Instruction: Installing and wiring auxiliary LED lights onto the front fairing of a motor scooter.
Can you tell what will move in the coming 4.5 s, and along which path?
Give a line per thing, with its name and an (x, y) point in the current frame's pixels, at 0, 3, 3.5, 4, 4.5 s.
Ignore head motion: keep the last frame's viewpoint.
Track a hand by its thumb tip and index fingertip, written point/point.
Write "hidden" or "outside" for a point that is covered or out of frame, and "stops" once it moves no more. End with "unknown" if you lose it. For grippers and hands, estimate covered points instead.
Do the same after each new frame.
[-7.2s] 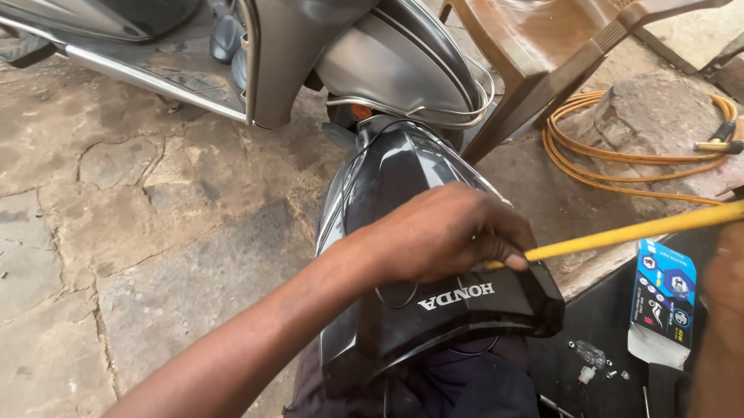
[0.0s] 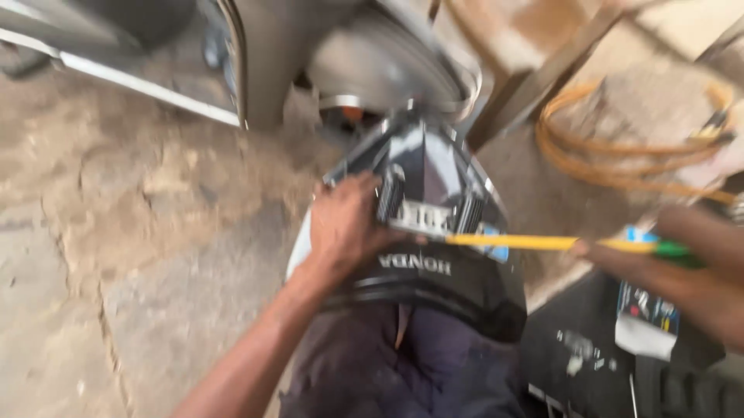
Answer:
yellow screwdriver with green handle: (593, 245) (538, 194) (563, 182) (559, 192) (557, 199)
left hand: (419, 241)/(381, 185) (414, 211)/(394, 154) (411, 214)/(392, 152) (413, 215)/(394, 168) (423, 221)/(394, 135)
right hand: (667, 299)/(622, 273) outside/(713, 180) outside/(648, 120) unknown

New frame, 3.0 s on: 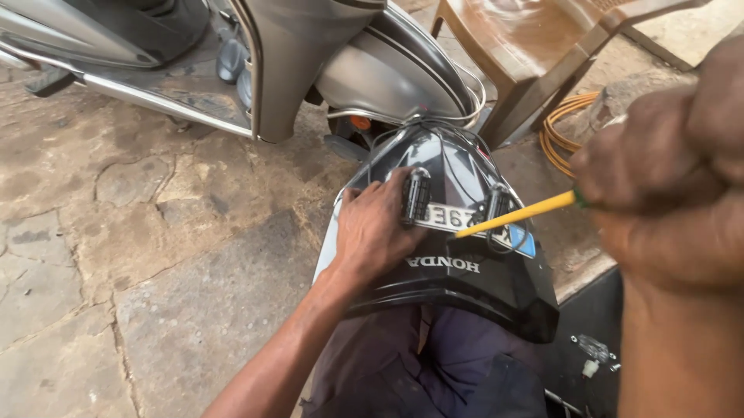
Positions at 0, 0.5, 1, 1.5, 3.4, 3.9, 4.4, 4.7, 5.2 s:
yellow screwdriver with green handle: (558, 201) (582, 189) (575, 201) (570, 209) (569, 200) (546, 194) (548, 184) (570, 200) (539, 205)
left hand: (431, 224)/(410, 171) (428, 227)/(409, 169) (430, 228)/(410, 183) (444, 232)/(417, 151) (562, 157)/(563, 206) (554, 146)/(559, 206) (536, 147)/(546, 201) (551, 161)/(555, 215) (539, 162)/(555, 212)
right hand: (739, 105)/(718, 184) (740, 78)/(657, 132) unknown

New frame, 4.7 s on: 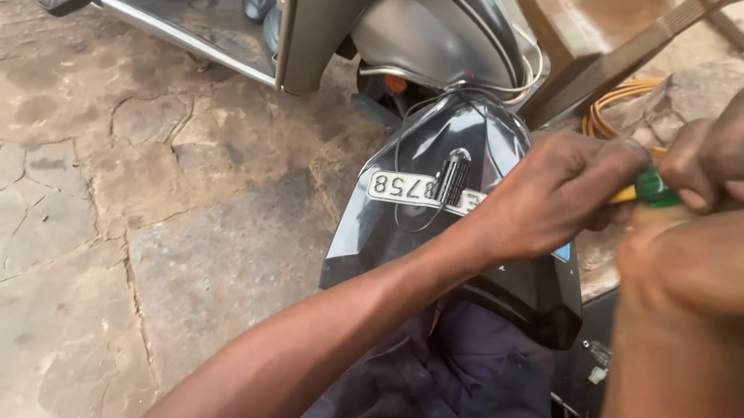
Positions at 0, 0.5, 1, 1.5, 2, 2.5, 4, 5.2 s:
yellow screwdriver with green handle: (628, 193) (605, 196) (578, 147) (586, 166) (597, 193) (576, 166) (606, 169) (613, 217)
left hand: (631, 145)/(619, 210) (617, 145)/(618, 205) (586, 108)/(577, 177) outside (689, 66)/(682, 72) (565, 122)/(570, 148) (584, 136)/(571, 176) (497, 251)/(488, 209)
right hand: (725, 134)/(706, 172) outside/(737, 211) outside/(727, 168) outside/(720, 118) outside outside/(725, 177) outside/(673, 218) (721, 196)/(684, 227)

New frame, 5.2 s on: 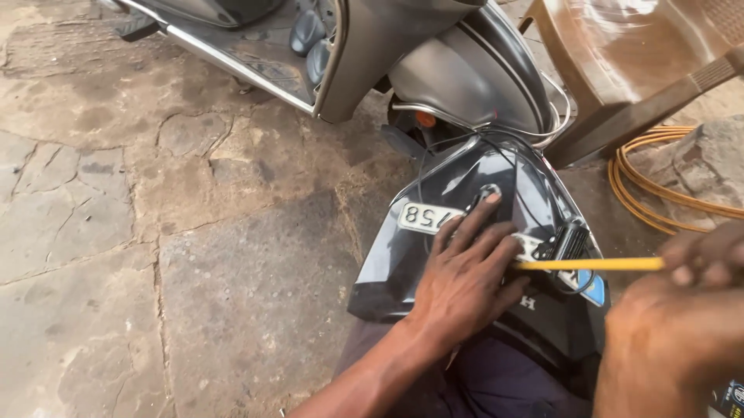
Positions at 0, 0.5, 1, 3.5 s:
left hand: (519, 286)/(513, 245) (520, 286)/(501, 208) (518, 282)/(510, 219) (518, 273)/(527, 246)

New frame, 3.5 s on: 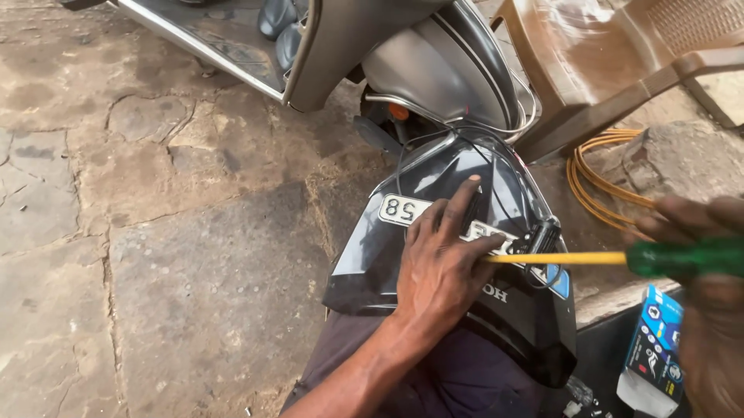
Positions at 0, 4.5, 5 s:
black LED light wire: (400, 176) (494, 260) (493, 231)
black LED light wire: (492, 192) (516, 282) (547, 249)
left hand: (493, 266)/(502, 240) (502, 327)/(495, 343) (548, 261)/(515, 230)

